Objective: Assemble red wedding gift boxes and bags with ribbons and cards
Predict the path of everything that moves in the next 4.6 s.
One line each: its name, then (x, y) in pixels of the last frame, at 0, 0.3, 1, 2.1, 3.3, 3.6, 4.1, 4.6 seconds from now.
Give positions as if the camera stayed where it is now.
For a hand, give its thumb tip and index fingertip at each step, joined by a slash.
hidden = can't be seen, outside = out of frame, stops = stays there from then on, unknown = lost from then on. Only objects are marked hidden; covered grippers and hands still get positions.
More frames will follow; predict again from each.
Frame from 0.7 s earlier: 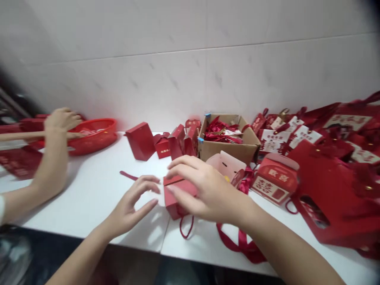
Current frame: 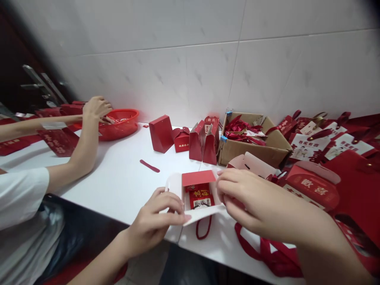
red gift box with cord handles: (199, 198) (201, 207) (199, 207) (182, 208) (163, 155) stops
red double-happiness gift box with cord handles: (211, 124) (211, 124) (211, 124) (211, 124) (209, 116) (201, 56) (191, 206) (202, 215)
left hand: (174, 214)/(190, 222) (190, 252)/(197, 255) (186, 257)/(195, 258) (196, 238)/(186, 193) (218, 89)/(216, 92) (200, 67)/(197, 66) (178, 215)/(185, 215) (208, 255)/(216, 261)
right hand: (226, 198)/(228, 208) (220, 210)/(226, 217) (229, 206)/(203, 187) (193, 195)/(186, 184) (306, 148)/(296, 127) (286, 148)/(272, 138) (240, 188)/(231, 190) (205, 226)/(195, 193)

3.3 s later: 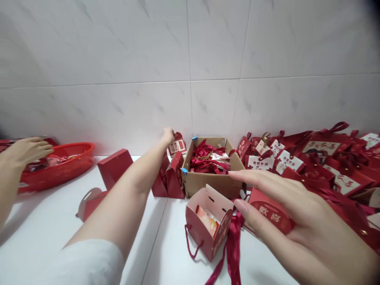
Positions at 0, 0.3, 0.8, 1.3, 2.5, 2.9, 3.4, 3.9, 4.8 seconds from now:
red double-happiness gift box with cord handles: (177, 146) (148, 97) outside outside outside (154, 282) (153, 269) (152, 268) (147, 278)
left hand: (178, 123)/(177, 125) (147, 112)/(145, 110) outside outside outside outside/(140, 266) outside/(129, 275) outside outside/(157, 263)
right hand: (240, 202)/(229, 177) (220, 206)/(208, 193) (178, 274)/(172, 273) outside/(144, 270) outside/(164, 278) outside/(171, 243) (177, 273)/(176, 257) outside/(175, 276) (152, 268)/(159, 282)

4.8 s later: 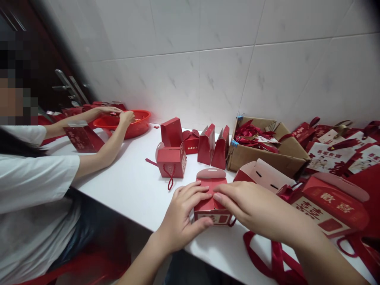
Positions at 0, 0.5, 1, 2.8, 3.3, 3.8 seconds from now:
red double-happiness gift box with cord handles: (212, 199) (213, 182) (218, 182) (218, 182) (218, 182) hidden
red gift bag with window: (172, 132) (172, 132) (170, 126) (301, 153) (312, 158) (257, 168)
left hand: (214, 214)/(214, 196) (162, 133)/(158, 126) (166, 118)/(165, 114) (288, 175)/(298, 126) (276, 154)/(299, 114) (272, 132)/(237, 133)
right hand: (220, 194)/(220, 206) (221, 180)/(216, 179) (219, 223)/(198, 200) unknown

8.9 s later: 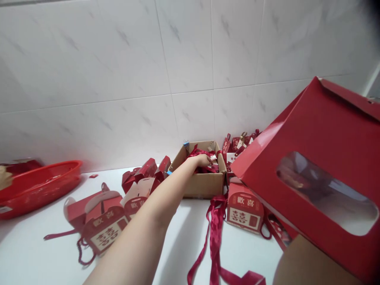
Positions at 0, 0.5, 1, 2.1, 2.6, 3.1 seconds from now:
red gift bag with window: hidden hidden (204, 224) (175, 200) (169, 202) (171, 201)
white illustrated wedding card: hidden (200, 135) (171, 131) (170, 176) (170, 179) (172, 179)

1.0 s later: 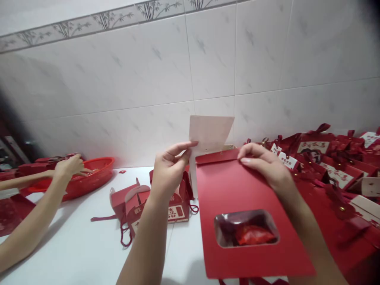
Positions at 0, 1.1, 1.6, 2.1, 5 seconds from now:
red gift bag with window: (246, 215) (215, 193) (211, 194) (213, 194) (338, 148)
white illustrated wedding card: (211, 133) (209, 172) (211, 175) (212, 175) (372, 130)
left hand: (193, 152)/(195, 145) (202, 155)/(195, 155) (206, 159)/(198, 160) (207, 160)/(200, 152) unknown
right hand: (243, 157)/(245, 159) (232, 150)/(227, 139) (218, 159)/(218, 156) (219, 159)/(221, 159) outside

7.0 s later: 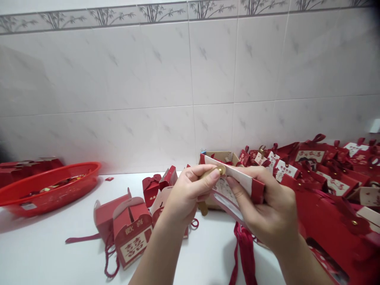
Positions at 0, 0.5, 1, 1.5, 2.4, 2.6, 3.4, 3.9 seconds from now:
red gift bag with window: (233, 188) (238, 189) (250, 190) (268, 185) (245, 199) (246, 210) (246, 216) (242, 206)
white illustrated wedding card: (232, 184) (236, 187) (248, 190) (265, 185) (243, 208) (244, 212) (250, 217) (249, 214)
gold handle strap with stud: (205, 198) (207, 177) (214, 182) (224, 178) (213, 198) (208, 208) (214, 213) (215, 224)
left hand: (224, 173)/(226, 180) (225, 175)/(219, 180) (232, 180)/(220, 191) (193, 189)/(195, 189) (208, 187)/(227, 179) (208, 198)/(225, 191) (230, 205)/(235, 200) (227, 215)/(240, 209)
right hand: (232, 182)/(231, 173) (235, 187)/(232, 179) (235, 189)/(243, 189) (258, 182)/(270, 191) (230, 208)/(240, 213) (230, 214)/(242, 219) (235, 218)/(242, 218) (237, 217)/(248, 221)

